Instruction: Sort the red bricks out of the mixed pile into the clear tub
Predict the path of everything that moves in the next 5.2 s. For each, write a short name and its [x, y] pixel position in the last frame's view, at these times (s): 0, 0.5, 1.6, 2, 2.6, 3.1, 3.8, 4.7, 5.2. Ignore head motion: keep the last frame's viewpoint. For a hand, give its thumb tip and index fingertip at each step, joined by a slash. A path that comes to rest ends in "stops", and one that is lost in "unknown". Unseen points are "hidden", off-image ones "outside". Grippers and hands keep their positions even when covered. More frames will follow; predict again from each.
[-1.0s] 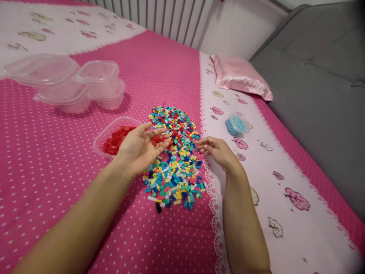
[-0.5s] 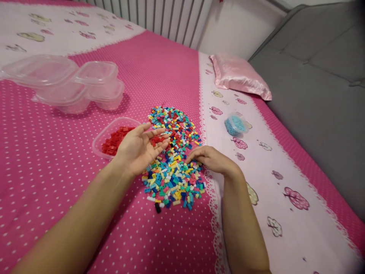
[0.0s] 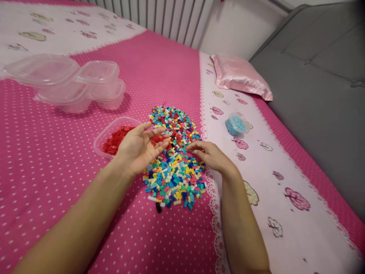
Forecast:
handful of red bricks: [158, 139] [157, 138] [158, 139] [157, 139] [158, 139] [162, 145] [160, 140] [150, 134] [156, 138]
small red brick: hidden hidden hidden hidden [177, 149] [179, 141] hidden hidden hidden
small red brick: hidden hidden hidden hidden hidden hidden hidden [180, 147] [181, 139]
left hand: [153, 126]/[159, 126] [153, 126]/[156, 126] [152, 126]/[158, 126] [151, 126]/[160, 125] [152, 125]/[159, 126] [157, 130]/[167, 131] [155, 130]/[157, 128] [143, 124]/[150, 119] [152, 129]/[155, 125]
right hand: [194, 152]/[186, 151] [190, 154]/[181, 158] [182, 151]/[181, 150] [186, 148]/[181, 144] [179, 152]/[175, 151] [182, 143]/[179, 141] [185, 139]/[179, 129] [177, 151]/[177, 147] [183, 140]/[182, 136]

